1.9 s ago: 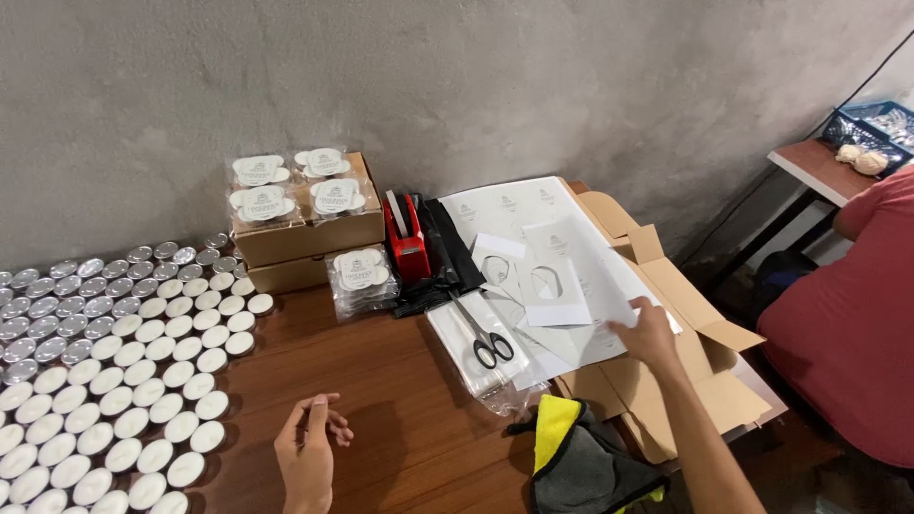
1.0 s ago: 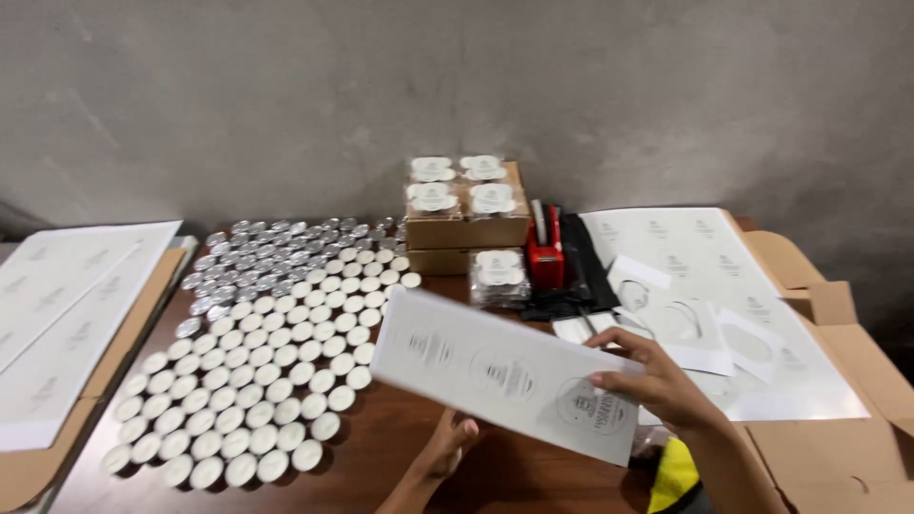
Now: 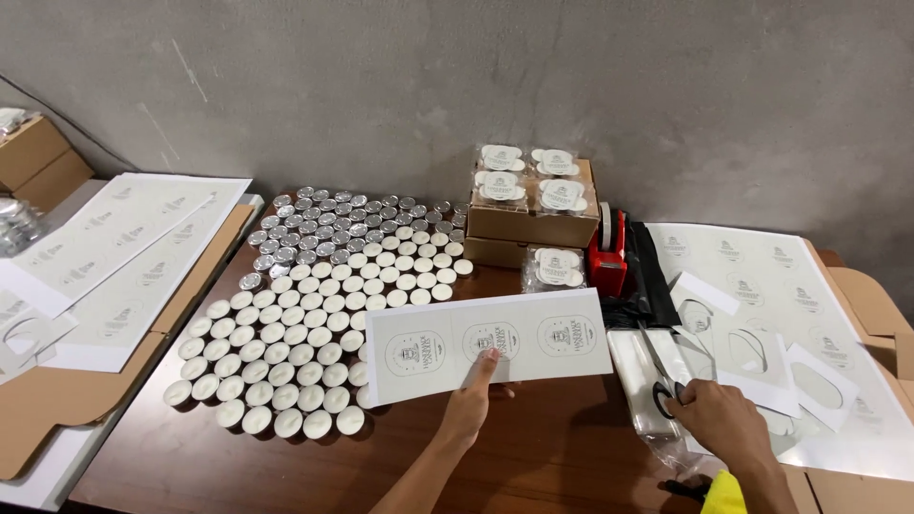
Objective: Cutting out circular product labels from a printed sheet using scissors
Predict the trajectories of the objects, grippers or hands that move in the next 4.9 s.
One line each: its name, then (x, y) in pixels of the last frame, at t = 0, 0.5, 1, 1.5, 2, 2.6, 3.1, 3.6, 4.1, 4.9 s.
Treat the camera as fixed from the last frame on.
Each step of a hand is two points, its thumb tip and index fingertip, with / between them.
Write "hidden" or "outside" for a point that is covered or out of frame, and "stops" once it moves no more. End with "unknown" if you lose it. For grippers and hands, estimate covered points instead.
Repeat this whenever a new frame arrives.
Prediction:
white printed label strip: (486, 343) (482, 339) (454, 328) (484, 344) (485, 345) (484, 346) (487, 346) (486, 346) (489, 350) (496, 356)
black-handled scissors: (664, 380) (648, 372) (544, 409) (547, 406) (547, 408) (546, 408) (546, 407) (546, 408) (549, 406) (553, 402)
left hand: (493, 352)/(509, 356) (498, 351)/(522, 369) (470, 337)/(494, 341) (501, 358)/(520, 368) (500, 358)/(515, 389) (499, 359)/(516, 386) (501, 359)/(517, 384) (502, 360)/(523, 383) (509, 363)/(528, 370) (518, 372)/(526, 397)
right hand: (670, 400)/(685, 420) (648, 411)/(638, 390) (538, 437)/(547, 449) (538, 437)/(544, 441) (541, 437)/(545, 450) (540, 439)/(545, 452) (539, 438)/(545, 449) (537, 440)/(544, 445) (538, 436)/(551, 441) (538, 428)/(547, 437)

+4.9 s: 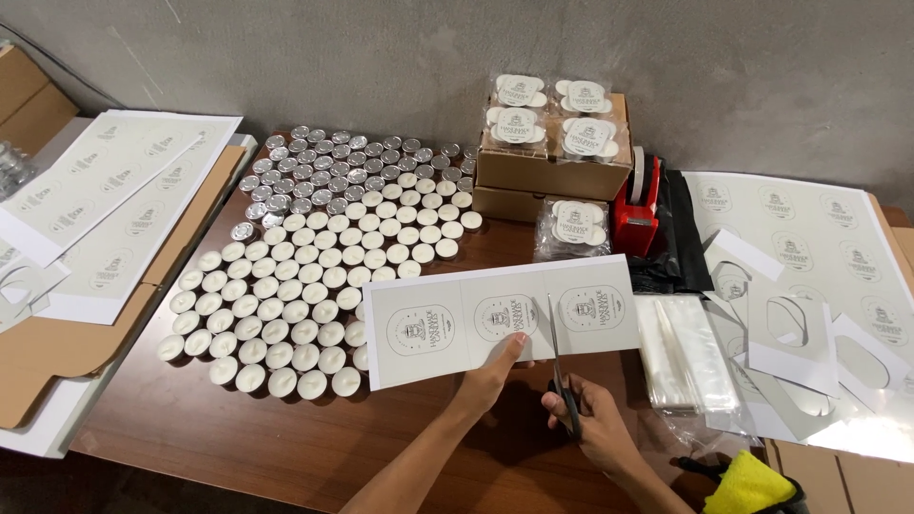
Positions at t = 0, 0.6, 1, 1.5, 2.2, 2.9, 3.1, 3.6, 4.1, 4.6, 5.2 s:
white printed label strip: (500, 318) (504, 324) (507, 329) (509, 333) (500, 332) (477, 333) (468, 322) (513, 332) (573, 311) (529, 276) (503, 264)
black-handled scissors: (560, 371) (562, 371) (567, 368) (571, 364) (570, 361) (576, 357) (591, 359) (629, 342) (688, 328) (636, 341) (579, 400)
left hand: (523, 337)/(531, 363) (528, 343)/(535, 371) (533, 350)/(543, 377) (539, 355)/(558, 369) (536, 353)/(551, 366) (538, 357)/(536, 353) (526, 348)/(527, 345) (539, 384)/(546, 360) (557, 374)/(557, 380) (512, 326)/(509, 337) (492, 318)/(492, 325)
right hand: (542, 395)/(551, 404) (541, 392)/(559, 407) (546, 387)/(548, 396) (553, 383)/(546, 386) (550, 380)/(558, 398) (557, 375)/(548, 378) (561, 388)/(574, 394) (585, 368)/(595, 355) (636, 347)/(649, 347) (618, 369)/(644, 362) (614, 427)/(620, 404)

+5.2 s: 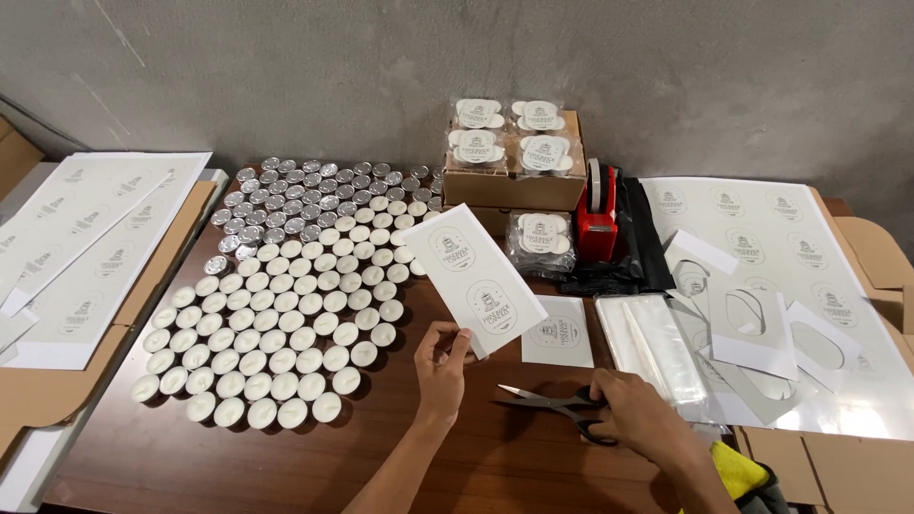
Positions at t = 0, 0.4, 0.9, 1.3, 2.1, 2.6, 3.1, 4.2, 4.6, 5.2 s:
white printed label strip: (474, 278) (490, 284) (671, 298) (774, 353) stops
black-handled scissors: (557, 405) (557, 408) (557, 408) (557, 408) (567, 402) (609, 385) (663, 345) (600, 312) (606, 301) (575, 333)
single square printed label: (557, 331) (557, 331) (557, 331) (557, 331) (557, 331) (557, 331) (549, 340) (520, 373) (517, 341) (465, 298)
left hand: (467, 332)/(467, 339) (480, 337)/(480, 345) (516, 360)/(520, 369) (502, 347)/(509, 361) (490, 341)/(497, 356) (505, 332)/(503, 320) (547, 358)/(525, 303) (524, 356)/(531, 313) (505, 349)/(505, 329) (465, 319)/(468, 310)
right hand: (593, 429)/(596, 406) (571, 371)/(573, 347) (719, 349)/(726, 324) (817, 390)/(867, 379) (598, 434)/(604, 399) (638, 420)/(620, 413) (676, 383)/(661, 363) (563, 354)/(587, 328) (561, 326)/(584, 313) (565, 361)/(572, 341)

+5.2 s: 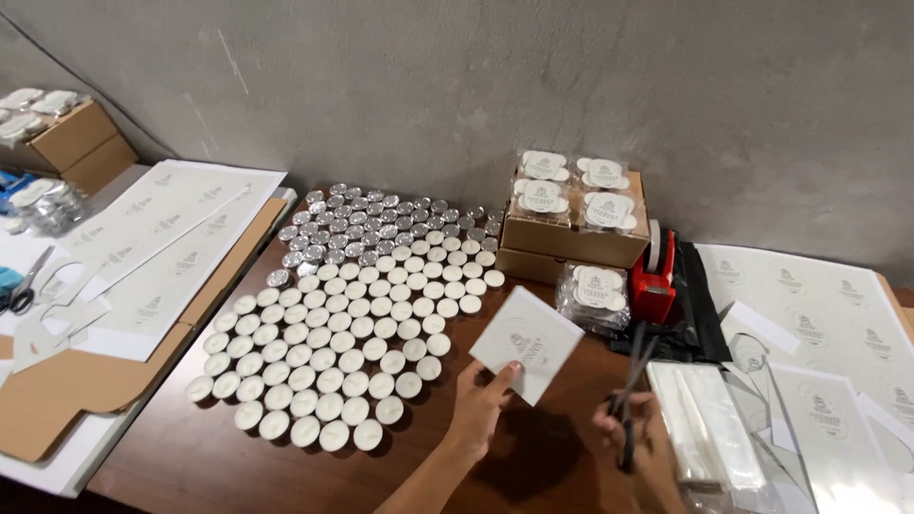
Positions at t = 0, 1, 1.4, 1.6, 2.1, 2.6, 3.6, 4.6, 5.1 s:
black-handled scissors: (628, 394) (574, 417) (578, 418) (579, 413) (580, 414) (581, 414) (573, 415) (568, 417) (563, 420)
single square printed label: (526, 344) (532, 367) (534, 367) (537, 368) (540, 369) (544, 372) (535, 372) (533, 367) (528, 368)
left hand: (516, 364)/(517, 355) (548, 393)/(540, 373) (548, 393)/(545, 375) (550, 395)/(548, 379) (554, 397)/(552, 384) (552, 400)/(550, 384) (541, 401)/(543, 380) (550, 396)/(549, 392) (541, 399)/(542, 391)
right hand: (611, 421)/(618, 401) (559, 445)/(568, 443) (558, 445)/(579, 451) (563, 445)/(585, 450) (563, 446)/(586, 449) (563, 447)/(587, 446) (558, 453)/(588, 449) (553, 456)/(578, 450) (552, 459)/(579, 453)

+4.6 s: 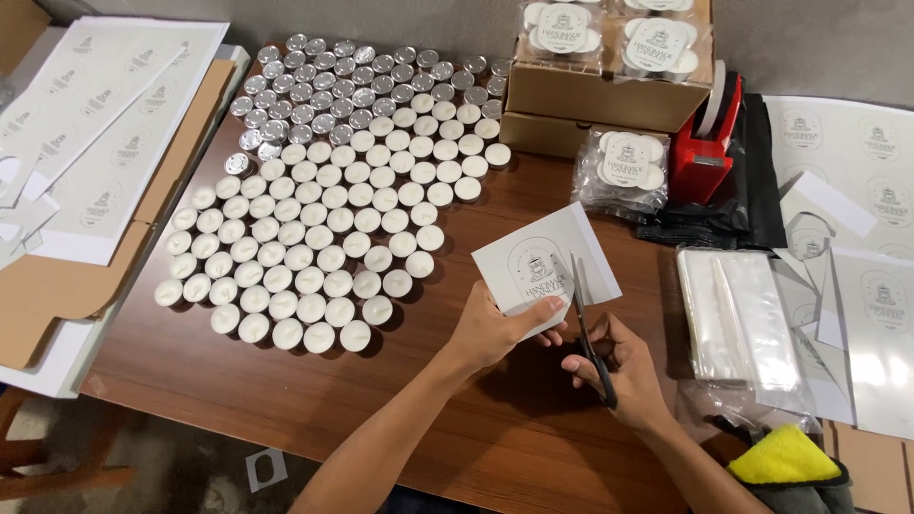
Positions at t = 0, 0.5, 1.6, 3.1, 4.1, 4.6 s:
single square printed label: (544, 270) (539, 271) (550, 286) (561, 302) (550, 306) (564, 298)
left hand: (564, 304)/(563, 296) (553, 307)/(554, 295) (566, 323)/(566, 301) (572, 345)/(572, 311) (551, 351)/(552, 323) (530, 300)/(568, 307)
right hand: (563, 360)/(593, 353) (562, 363)/(593, 356) (566, 353)/(590, 349) (573, 353)/(575, 330) (571, 365)/(567, 315) (578, 359)/(577, 322)

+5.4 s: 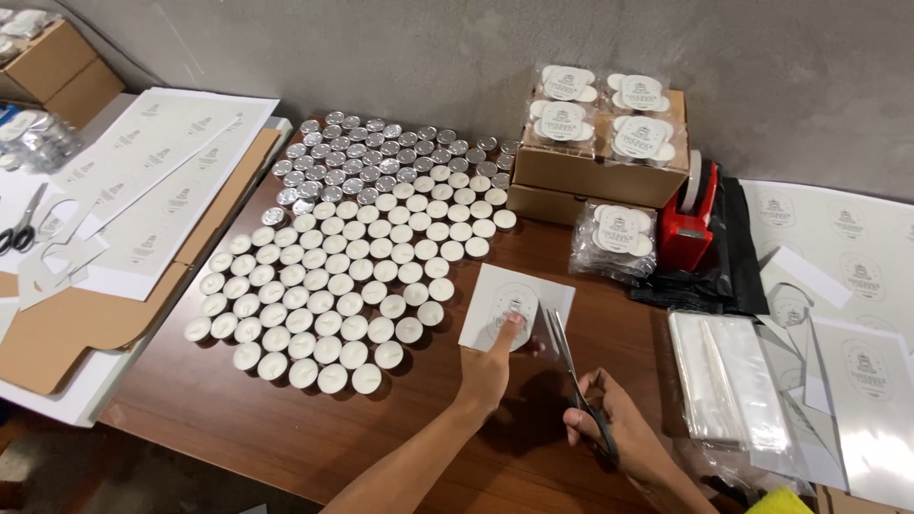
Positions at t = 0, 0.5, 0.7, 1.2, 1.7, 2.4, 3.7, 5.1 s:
black-handled scissors: (574, 376) (583, 375) (586, 377) (588, 376) (589, 375) (595, 376) stops
single square printed label: (516, 311) (535, 326) (540, 329) (549, 337) (551, 338) (552, 338) (540, 337) (536, 344)
left hand: (516, 315)/(520, 299) (542, 334)/(554, 341) (546, 338)/(554, 358) (558, 351)/(562, 358) (557, 352)/(561, 361) (561, 356)/(565, 371) (552, 360)/(554, 359) (545, 372)/(547, 363)
right hand: (560, 407)/(580, 402) (570, 409)/(597, 402) (571, 410)/(602, 401) (572, 411)/(601, 399) (571, 408)/(600, 397) (577, 411)/(604, 399) (578, 415)/(608, 399) (581, 420)/(615, 400)

